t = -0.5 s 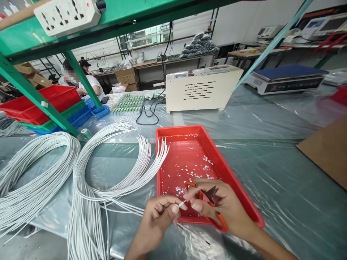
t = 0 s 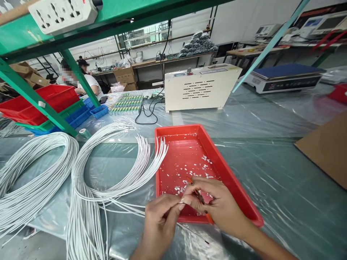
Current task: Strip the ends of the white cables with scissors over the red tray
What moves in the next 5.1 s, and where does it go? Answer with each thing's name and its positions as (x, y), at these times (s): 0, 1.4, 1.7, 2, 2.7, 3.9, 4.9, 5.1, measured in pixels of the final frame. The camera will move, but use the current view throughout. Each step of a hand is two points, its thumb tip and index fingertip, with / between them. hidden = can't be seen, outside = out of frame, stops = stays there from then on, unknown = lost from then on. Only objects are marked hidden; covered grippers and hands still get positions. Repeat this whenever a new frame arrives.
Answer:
single white cable: (180, 203) (183, 198) (183, 198) (183, 199) (182, 197) (182, 197) (189, 205) (191, 205)
left hand: (181, 206)/(188, 208) (187, 198)/(193, 204) (186, 199)/(193, 208) (187, 198)/(192, 207) (185, 197)/(193, 208) (185, 198)/(189, 201) (190, 208)/(195, 208) (191, 209)/(198, 209)
right hand: (183, 198)/(187, 203) (196, 195)/(202, 199) (195, 194)/(200, 198) (196, 194)/(202, 201) (193, 194)/(203, 206) (201, 200)/(205, 204) (188, 196)/(193, 204) (188, 194)/(196, 208)

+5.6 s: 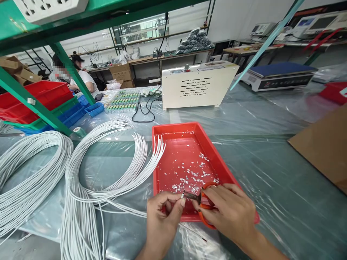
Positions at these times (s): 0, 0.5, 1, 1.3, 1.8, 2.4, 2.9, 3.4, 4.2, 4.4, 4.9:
orange-handled scissors: (201, 200) (200, 201) (201, 201) (206, 208) (210, 206) (194, 189) (192, 188) (190, 189) (193, 199) stops
single white cable: (182, 196) (182, 197) (182, 196) (183, 196) (181, 201) (183, 204) (183, 203) (183, 200) (175, 195) stops
left hand: (183, 198)/(186, 203) (183, 199)/(184, 204) (183, 199)/(185, 203) (182, 199)/(185, 200) (181, 205)/(182, 200) (182, 204)/(192, 208) (184, 205)/(192, 208) (182, 200)/(189, 202) (176, 194)/(183, 201) (176, 195)/(184, 202) (176, 194)/(185, 199)
right hand: (198, 193)/(205, 201) (201, 196)/(206, 203) (200, 196)/(205, 202) (204, 203)/(208, 207) (186, 205)/(188, 204) (182, 194)/(189, 205) (181, 193)/(185, 200) (181, 191)/(186, 201) (190, 194)/(200, 202) stops

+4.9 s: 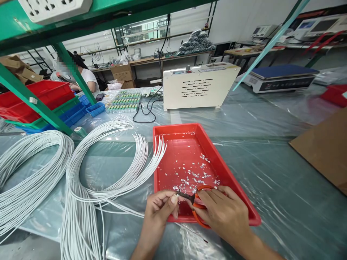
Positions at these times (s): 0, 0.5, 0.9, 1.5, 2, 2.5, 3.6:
orange-handled scissors: (195, 200) (204, 200) (201, 199) (195, 193) (198, 201) (199, 202) (212, 205)
single white cable: (177, 196) (177, 195) (182, 202) (182, 200) (179, 199) (179, 200) (191, 209)
left hand: (177, 194)/(186, 200) (179, 196)/(180, 202) (184, 203)/(185, 208) (183, 202)/(187, 205) (179, 199)/(183, 205) (180, 201)/(183, 206) (188, 212)/(195, 213)
right hand: (192, 196)/(200, 202) (194, 194)/(209, 207) (180, 196)/(202, 203) (183, 187)/(198, 213) (194, 195)/(202, 204) (197, 195)/(204, 205) (190, 202)/(197, 215)

